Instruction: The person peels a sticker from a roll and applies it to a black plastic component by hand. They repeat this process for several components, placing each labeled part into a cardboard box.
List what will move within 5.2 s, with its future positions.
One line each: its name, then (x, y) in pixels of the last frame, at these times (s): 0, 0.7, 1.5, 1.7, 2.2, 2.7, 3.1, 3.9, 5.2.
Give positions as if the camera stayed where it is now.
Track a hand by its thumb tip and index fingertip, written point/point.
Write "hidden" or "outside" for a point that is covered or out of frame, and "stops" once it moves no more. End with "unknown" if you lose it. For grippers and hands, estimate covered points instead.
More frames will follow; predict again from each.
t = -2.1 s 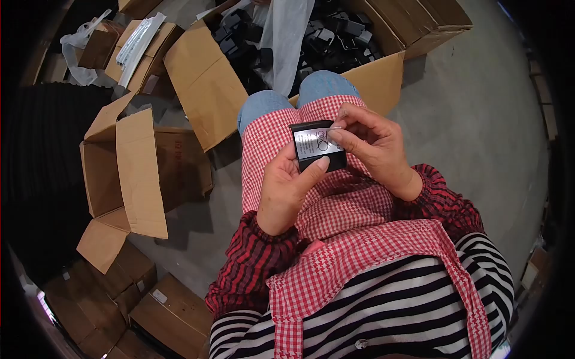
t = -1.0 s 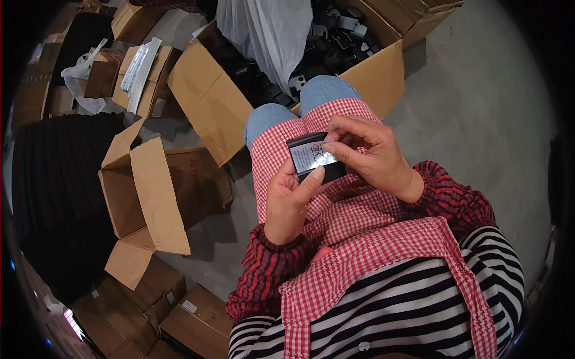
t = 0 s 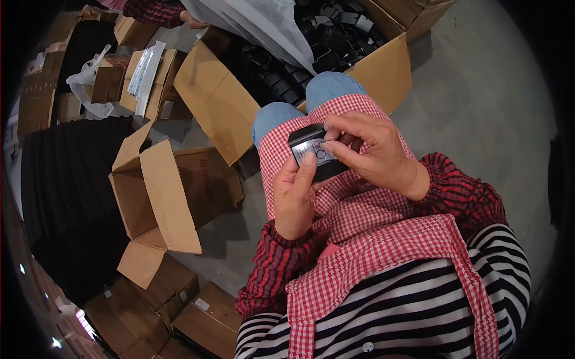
black plastic component: (317, 153) (322, 149) (324, 125) (320, 115) outside hidden hidden hidden hidden
silver sticker: (314, 152) (319, 148) (319, 122) (314, 110) hidden hidden hidden hidden hidden
stack of silver sticker sheets: hidden hidden hidden hidden (181, 132) (181, 132) (181, 132) (216, 138) (315, 177)
large cardboard box of black parts: (295, 58) (295, 58) (295, 58) (295, 58) (291, 58) (280, 82) (296, 54) (290, 50) (292, 43)
left hand: (305, 157)/(318, 142) (314, 156)/(320, 137) (328, 134)/(321, 110) (306, 107)/(322, 100) (218, 159)/(221, 159) (236, 144)/(220, 131) (239, 135)/(234, 150) (253, 156)/(255, 166) (315, 173)/(289, 144)
right hand: (333, 145)/(326, 125) (350, 107)/(343, 92) (330, 99)/(323, 93) (324, 100)/(317, 92) outside (231, 150)/(202, 133) (256, 121)/(243, 111) (249, 122)/(227, 92) (314, 148)/(308, 122)

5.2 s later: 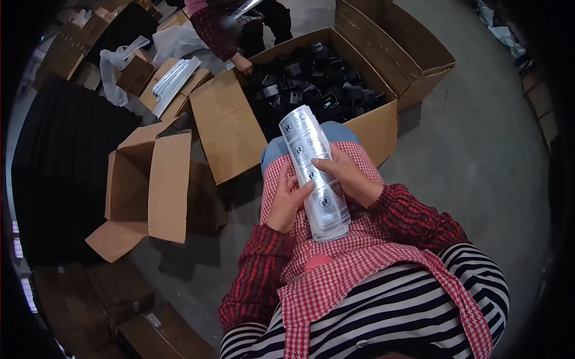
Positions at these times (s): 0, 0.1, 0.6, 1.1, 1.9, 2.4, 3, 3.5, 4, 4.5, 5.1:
stack of silver sticker sheets: (314, 173) (310, 175) (288, 164) (232, 127) (233, 133) stops
single silver sticker sheet: hidden hidden hidden hidden (247, 112) (305, 150) (317, 170) (321, 169) (317, 188) (316, 194) (316, 194)
silver sticker: hidden hidden hidden hidden hidden hidden hidden hidden (352, 185) (326, 116) (324, 110)
left hand: (310, 182)/(291, 163) (312, 185)/(287, 161) (292, 162)/(289, 154) (231, 124)/(231, 121) (233, 107)/(233, 102) (297, 147)/(285, 110) (329, 168)/(330, 159) (326, 169)/(326, 158) (324, 169)/(324, 162) (194, 191)/(189, 184) (298, 125)/(298, 120)
right hand: (314, 161)/(310, 146) (312, 170)/(307, 151) (298, 173)/(296, 146) (302, 154)/(295, 145) (310, 126)/(303, 117) (343, 134)/(333, 112) (351, 160)/(346, 141) (349, 157)/(344, 138) (370, 185)/(365, 178) (351, 176)/(356, 122) (335, 148)/(344, 115)

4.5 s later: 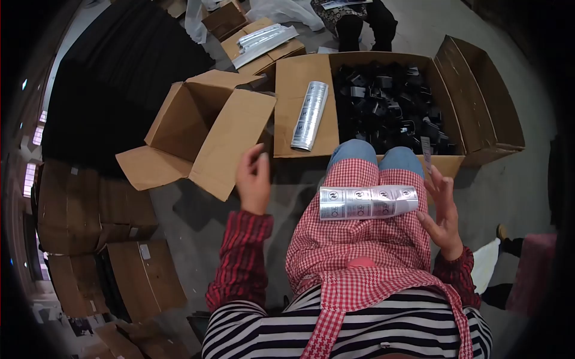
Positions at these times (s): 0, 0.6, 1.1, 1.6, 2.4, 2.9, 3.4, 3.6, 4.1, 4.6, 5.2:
silver sticker: (426, 151) (413, 139) (416, 132) (442, 121) (422, 129) (403, 176) (408, 171) (404, 172) (403, 173) (401, 173) (406, 169)
black plastic component: hidden hidden hidden (421, 112) (396, 175) (400, 180) (399, 178) (399, 177) (401, 178) (400, 177) (399, 174)
left hand: (265, 158)/(262, 148) (378, 137)/(379, 133) (390, 130)/(386, 128) (403, 118)/(414, 108) (396, 176)/(400, 169) (400, 198)/(402, 175) (400, 192)/(401, 171) (399, 193)/(401, 173) (402, 195)/(403, 174) (402, 194)/(403, 173) (398, 188)/(398, 170)
right hand: (420, 212)/(448, 170) (409, 177)/(428, 152) (413, 172)/(435, 144) (452, 139)/(447, 135) (423, 159)/(453, 125) (420, 177)/(423, 157) (424, 173)/(425, 164) (418, 174)/(419, 166) (418, 175)/(417, 169) (415, 175)/(416, 169) (421, 173)/(424, 168)

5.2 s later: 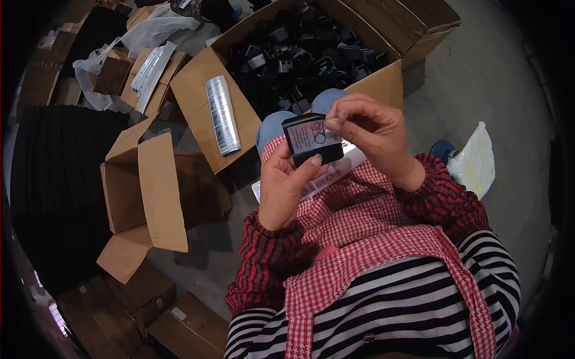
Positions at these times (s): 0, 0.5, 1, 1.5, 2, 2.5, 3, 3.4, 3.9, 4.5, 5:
silver sticker: (312, 136) (307, 124) (302, 102) (298, 90) (301, 81) (309, 77) (308, 84) (307, 82) (296, 86) (312, 89) (312, 93)
black plastic component: (313, 140) (309, 130) (304, 106) (301, 92) (304, 85) (311, 85) (310, 89) (309, 87) (300, 88) (317, 94) (319, 94)
left hand: (318, 158)/(311, 134) (315, 147)/(307, 121) (312, 118)/(305, 101) (307, 102)/(304, 89) (308, 95)/(305, 84) (318, 94)/(311, 82) (300, 86)/(308, 84) (298, 87)/(310, 84) (290, 91)/(298, 86) (298, 93)/(310, 90) (284, 99)/(305, 89)
right hand: (335, 126)/(335, 120) (325, 113)/(323, 109) (319, 95)/(318, 91) (315, 85)/(313, 81) (315, 76)/(315, 72) (323, 72)/(323, 70) (323, 77)/(323, 73) (325, 81)/(320, 56) (342, 86)/(338, 57) (349, 68)/(335, 62) (348, 70)/(335, 63)

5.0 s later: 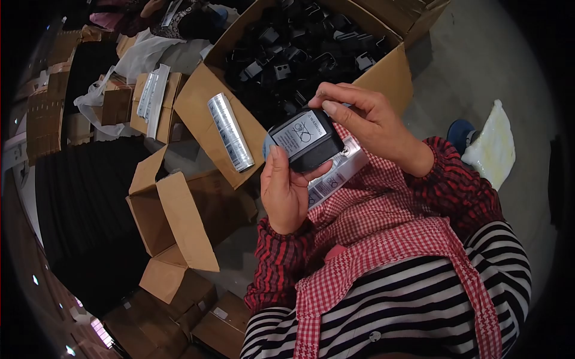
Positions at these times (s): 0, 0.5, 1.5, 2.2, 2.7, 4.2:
black plastic component: (305, 138) (295, 142) (306, 146) (304, 127) (298, 141) hidden
left hand: (270, 150)/(292, 129) (266, 157)/(284, 133) (267, 156)/(292, 135) (289, 133)/(304, 121) (294, 154)/(302, 140) (268, 156)/(277, 150)
right hand: (332, 105)/(317, 97) (322, 116)/(308, 104) (307, 142)/(300, 116) (312, 119)/(303, 94) (320, 126)/(288, 91) (314, 78)/(310, 73)

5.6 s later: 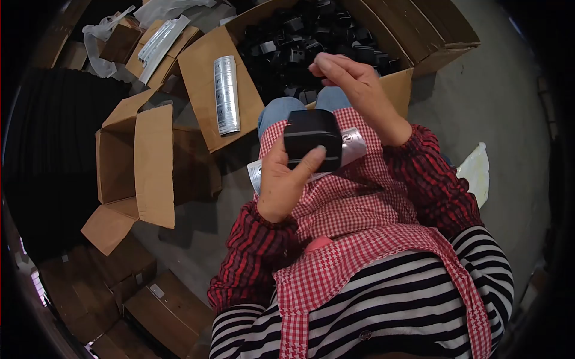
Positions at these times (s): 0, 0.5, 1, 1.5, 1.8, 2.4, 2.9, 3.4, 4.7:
single silver sticker sheet: (334, 156) (294, 165) (330, 141) (325, 154) (322, 165) (350, 168) (318, 153) (317, 171) (317, 171)
black plastic component: (313, 140) (248, 144) (316, 119) (307, 118) (275, 116) (316, 151) (271, 107) (328, 132) (322, 143)
silver sticker: hidden hidden hidden (333, 145) (353, 141) (368, 162) (380, 178) (351, 128) (320, 138)
left hand: (321, 150)/(316, 131) (254, 146)/(253, 124) (334, 143)/(329, 142) (342, 157)/(320, 130) (319, 135)/(286, 107) (310, 183)/(303, 139) (296, 158)/(276, 98) (324, 139)/(287, 89) (326, 159)/(288, 116)
right hand: (324, 65)/(313, 60) (346, 150)/(334, 134) (355, 140)/(340, 120) (352, 133)/(344, 122) (367, 148)/(364, 149) (399, 136)/(402, 131) (399, 182)/(400, 177) (380, 126)/(373, 95) (339, 130)/(335, 115)

